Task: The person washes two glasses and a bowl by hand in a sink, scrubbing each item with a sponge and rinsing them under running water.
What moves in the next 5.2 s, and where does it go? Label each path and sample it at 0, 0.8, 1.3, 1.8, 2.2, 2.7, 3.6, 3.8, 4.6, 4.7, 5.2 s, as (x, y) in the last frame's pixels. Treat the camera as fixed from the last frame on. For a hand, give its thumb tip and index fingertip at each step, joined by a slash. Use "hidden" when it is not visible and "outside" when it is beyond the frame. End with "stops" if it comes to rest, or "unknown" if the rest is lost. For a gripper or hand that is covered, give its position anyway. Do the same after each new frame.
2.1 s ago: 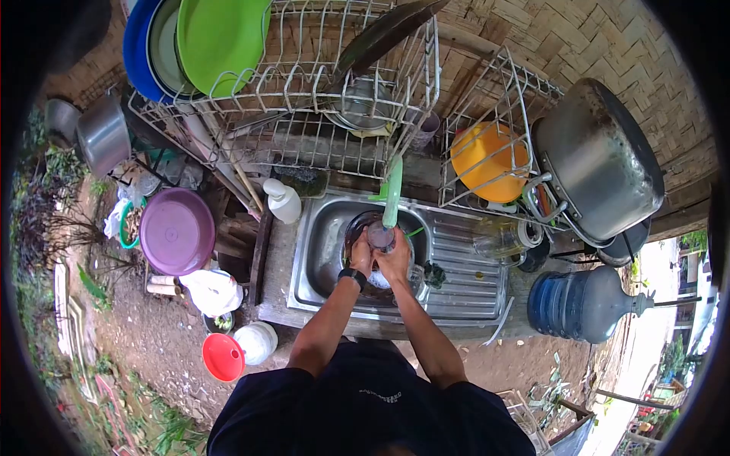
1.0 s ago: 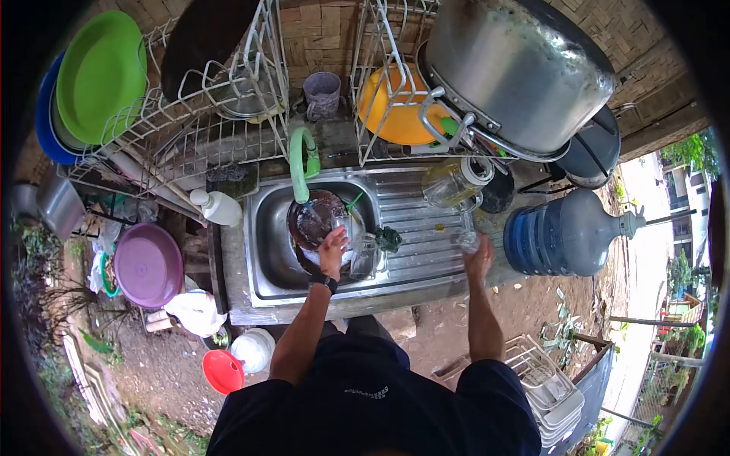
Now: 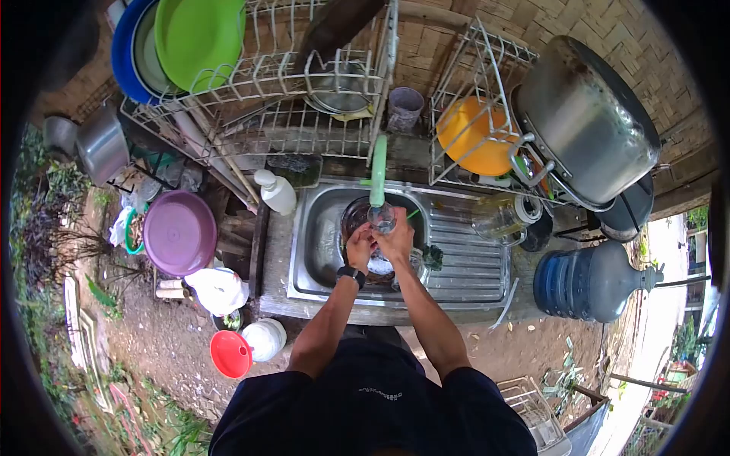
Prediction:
small clear glass: (382, 219) (385, 220) (503, 280) (493, 278) hidden hidden hidden hidden hidden hidden hidden
small clear glass: (416, 260) (416, 260) (416, 260) (392, 258) (391, 244) (384, 218) (393, 220) (429, 241) (484, 251) (492, 256) (505, 250)
left hand: (367, 229)/(370, 224) (367, 230)/(370, 225) (445, 276)/(449, 261) (410, 272)/(413, 255) (410, 273)/(418, 260) (365, 212)/(376, 207) (372, 218)/(379, 218) (383, 224)/(394, 226) (385, 235)/(388, 233) (388, 235)/(391, 233) (391, 239)/(391, 235)
right hand: (379, 230)/(395, 212) (378, 232)/(397, 213) (501, 291)/(509, 273) (487, 289)/(484, 276) (458, 285)/(469, 262) (383, 235)/(394, 209) (387, 236)/(404, 211) (416, 251)/(435, 229) (476, 262)/(493, 246) (485, 265)/(502, 253) (497, 259)/(514, 248)

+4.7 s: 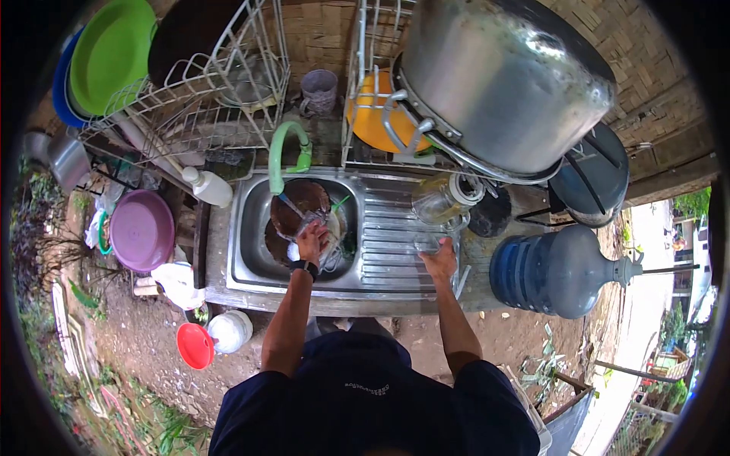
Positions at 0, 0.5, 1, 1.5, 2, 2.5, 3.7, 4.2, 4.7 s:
small clear glass: (427, 243) (443, 236) hidden hidden hidden hidden hidden hidden hidden
clear glass with pink and green print: (316, 226) (314, 228) (312, 230) (312, 235) (315, 226) (301, 222) (298, 242) (291, 229) (292, 230)
dark green scouring sponge: (347, 244) (347, 244) (347, 244) (339, 240) (319, 230) (277, 210) (300, 214) (259, 212) (267, 233)
left hand: (313, 223)/(319, 221) (315, 227)/(319, 223) (300, 230)/(296, 221) (283, 166)/(294, 163) (309, 235)/(297, 220) (281, 224)/(295, 220) (272, 226)/(293, 228) (288, 240)/(276, 212) (285, 241)/(285, 220)
right hand: (422, 253)/(442, 239) (438, 246)/(457, 233) (373, 255)/(376, 242) (346, 252)/(349, 242) (341, 230)/(345, 227) (283, 226)/(285, 212) (304, 216)/(316, 207) (289, 243)/(280, 223) (295, 254)/(289, 249)

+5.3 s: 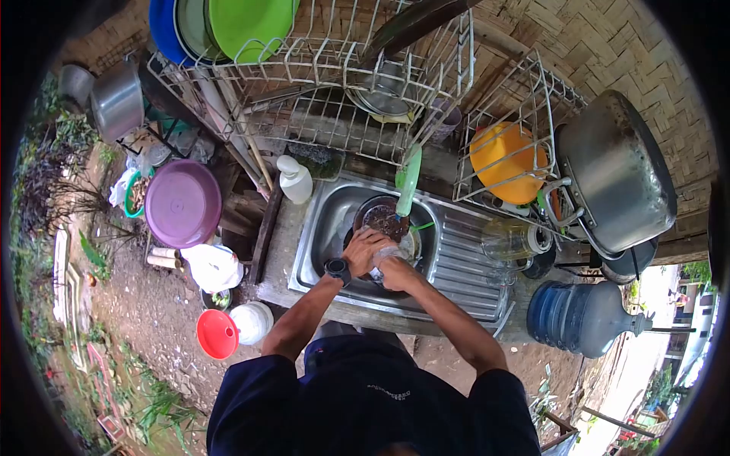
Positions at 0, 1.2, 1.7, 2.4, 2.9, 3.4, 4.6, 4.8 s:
clear glass with pink and green print: (386, 253) (385, 249) (384, 252) (390, 256) (382, 244) (378, 224) (389, 214) (386, 216)
dark green scouring sponge: hidden (410, 231) (414, 245) (417, 245) (420, 251) (423, 257) stops
left hand: (378, 259)/(392, 245) (381, 240)/(384, 251) (378, 247)/(389, 246) (400, 251)/(397, 246) (362, 222)/(371, 223) (371, 214)/(380, 212) (399, 209)/(387, 198) (375, 207)/(383, 203)
right hand: (385, 276)/(378, 266) (404, 231)/(412, 227) (404, 245)/(406, 240) (412, 246)/(419, 242) (387, 203)/(386, 183) (378, 211)/(384, 201) (409, 210)/(397, 210) (396, 211)/(398, 206)

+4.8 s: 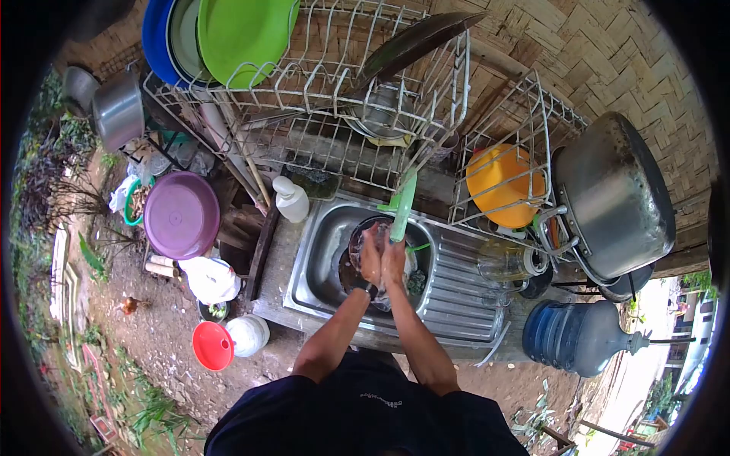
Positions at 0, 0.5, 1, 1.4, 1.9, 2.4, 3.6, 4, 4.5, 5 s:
clear glass with pink and green print: (381, 237) (383, 254) (382, 247) (382, 250) (373, 250) (372, 257) (385, 245) (381, 245) (368, 244) (391, 243)
left hand: (370, 230)/(379, 226) (372, 245)/(386, 242) (366, 232)/(375, 231) (369, 236)/(373, 238) (364, 240)/(366, 240) (365, 248)/(367, 245) (373, 229)/(385, 230) (370, 230)/(384, 233) (382, 244)/(363, 231) (370, 241)/(383, 244)
right hand: (391, 234)/(393, 229) (365, 259)/(389, 240) (373, 256)/(377, 250) (371, 259)/(376, 259) (381, 236)/(379, 245) (384, 236)/(377, 250) (379, 264)/(384, 249) (372, 256)/(377, 256) (395, 239)/(388, 240) (378, 240)/(392, 231)

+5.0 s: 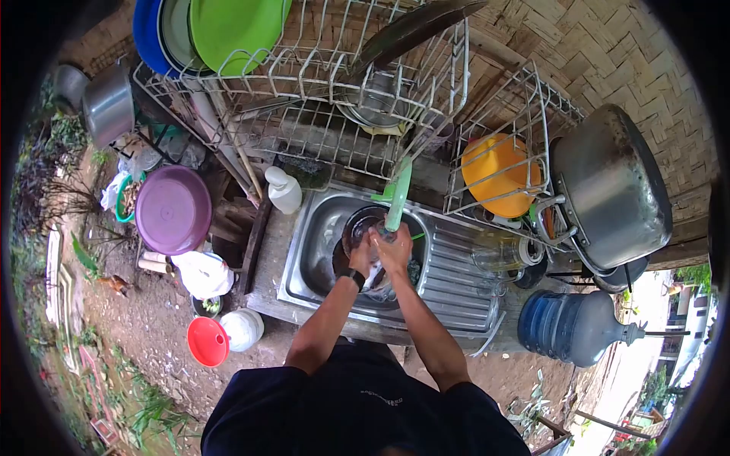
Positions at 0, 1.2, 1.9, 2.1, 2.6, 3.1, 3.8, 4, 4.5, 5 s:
clear glass with pink and green print: (386, 233) (373, 235) (387, 247) (385, 244) (399, 262) (477, 312) (498, 308) (499, 308) hidden hidden
clear glass mug with handle: hidden hidden hidden hidden hidden hidden hidden hidden (389, 267) (370, 273)
left hand: (364, 231)/(377, 234) (361, 239)/(369, 238) (368, 237)/(375, 235) (365, 226)/(370, 223) (380, 251)/(383, 249) (461, 304)/(460, 301) (488, 310)/(489, 311) (488, 310)/(488, 308) (378, 249)/(383, 242) (359, 254)/(364, 249)
right hand: (372, 230)/(387, 221) (377, 227)/(372, 227) (372, 253)/(395, 234) (379, 251)/(388, 244) (394, 266)/(398, 268) (470, 312)/(487, 314) (492, 312)/(507, 309) (493, 310)/(509, 308) (390, 215)/(391, 211) (384, 193)/(386, 191)

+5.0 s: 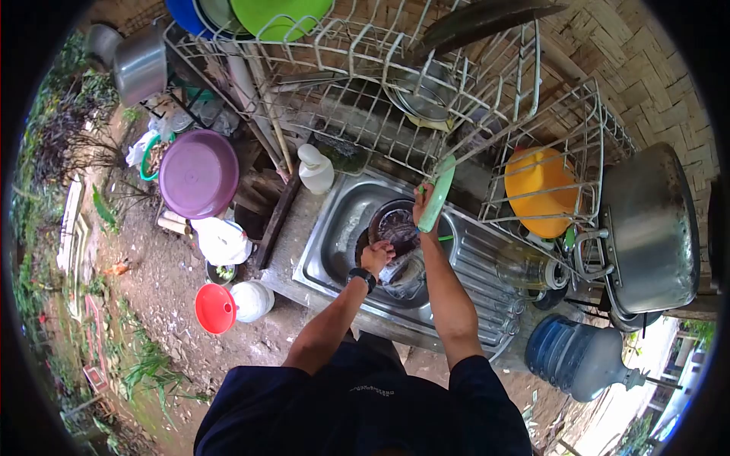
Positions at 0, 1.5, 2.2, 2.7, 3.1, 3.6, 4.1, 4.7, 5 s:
clear glass mug with handle: (392, 268) (384, 251) (379, 249) (393, 249) (375, 244) (316, 234) (298, 188) (302, 193) (300, 186)
dark green scouring sponge: hidden (438, 271) (393, 261) (389, 260) (385, 260) (363, 221) (334, 176) (328, 175) (336, 173)
left hand: (384, 246)/(390, 242) (399, 270)/(374, 241) (387, 254)/(392, 250) (408, 261)/(391, 242) (381, 243)/(362, 234) (322, 229)/(320, 220) (291, 208)/(302, 170) (292, 211)/(301, 181) (291, 207)/(298, 175)
right hand: (420, 188)/(422, 186) (438, 271)/(447, 263) (396, 281)/(381, 262) (387, 271)/(386, 245) (385, 268)/(396, 252) (374, 204)/(363, 203) (346, 162)/(334, 162) (344, 163)/(335, 161) (351, 167)/(337, 163)

